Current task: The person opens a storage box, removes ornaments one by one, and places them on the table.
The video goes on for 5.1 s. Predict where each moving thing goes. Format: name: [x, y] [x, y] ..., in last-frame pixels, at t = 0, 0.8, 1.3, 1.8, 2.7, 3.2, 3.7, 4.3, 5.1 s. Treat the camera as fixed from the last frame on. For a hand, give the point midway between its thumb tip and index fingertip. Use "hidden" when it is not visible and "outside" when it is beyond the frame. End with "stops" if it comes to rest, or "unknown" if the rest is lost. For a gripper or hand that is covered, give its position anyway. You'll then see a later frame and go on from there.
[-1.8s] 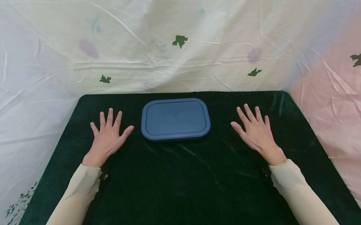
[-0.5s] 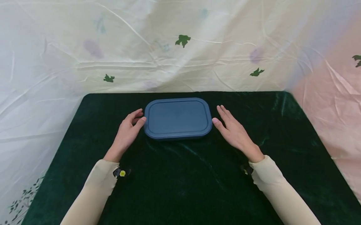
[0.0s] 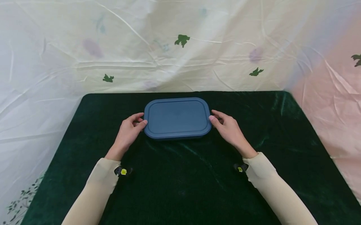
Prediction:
blue box lid: [178, 117] [178, 118] [180, 117] [180, 115] [191, 112] [204, 112] [219, 112] [236, 112] [255, 114]
left hand: [145, 116] [146, 116] [148, 114] [148, 112] [156, 110] [169, 110] [184, 110] [202, 112] [220, 115]
right hand: [211, 113] [210, 115] [212, 115] [213, 114] [226, 113] [240, 113] [255, 113] [273, 115] [291, 117]

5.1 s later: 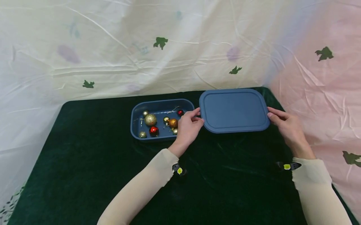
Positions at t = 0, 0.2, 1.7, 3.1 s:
blue box lid: [234, 111] [238, 111] [234, 118] [230, 121]
left hand: [202, 113] [206, 114] [212, 128] [214, 132]
right hand: [268, 111] [272, 111] [264, 117] [261, 116]

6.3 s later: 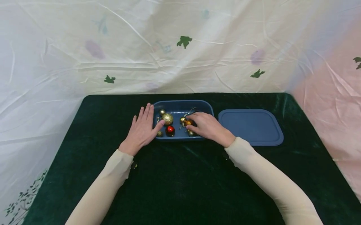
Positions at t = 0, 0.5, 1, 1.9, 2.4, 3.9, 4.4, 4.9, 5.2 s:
orange glitter ball ornament: [189, 124] [190, 123] [193, 118] [197, 128] [192, 140] [184, 158] stops
right hand: [186, 123] [187, 122] [192, 118] [197, 128] [192, 141] [183, 157] [185, 151] [190, 128] [188, 121]

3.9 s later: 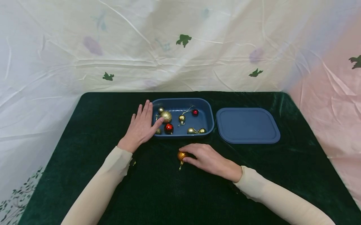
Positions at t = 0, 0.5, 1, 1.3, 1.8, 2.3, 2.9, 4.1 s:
small shiny gold ball ornament: [182, 118] [182, 118] [182, 118] [182, 118] [182, 118] [182, 118] [183, 120] [191, 122]
right hand: [182, 155] [184, 149] [189, 127] [187, 120] [183, 119] [182, 119] [183, 121] [191, 124]

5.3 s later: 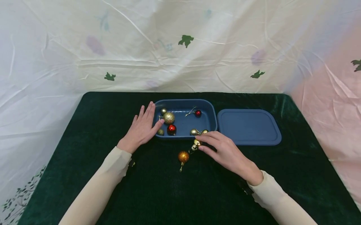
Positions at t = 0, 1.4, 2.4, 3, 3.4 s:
small shiny gold ball ornament: [197, 142] [195, 154] stops
right hand: [198, 145] [195, 156] [195, 158] [198, 143] [196, 129]

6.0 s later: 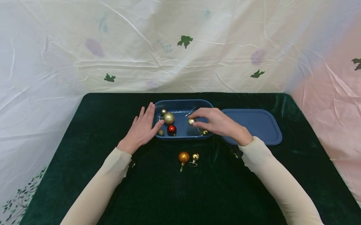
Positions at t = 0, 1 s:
small matte gold ball ornament: [191, 121] [199, 127]
right hand: [192, 123] [201, 128]

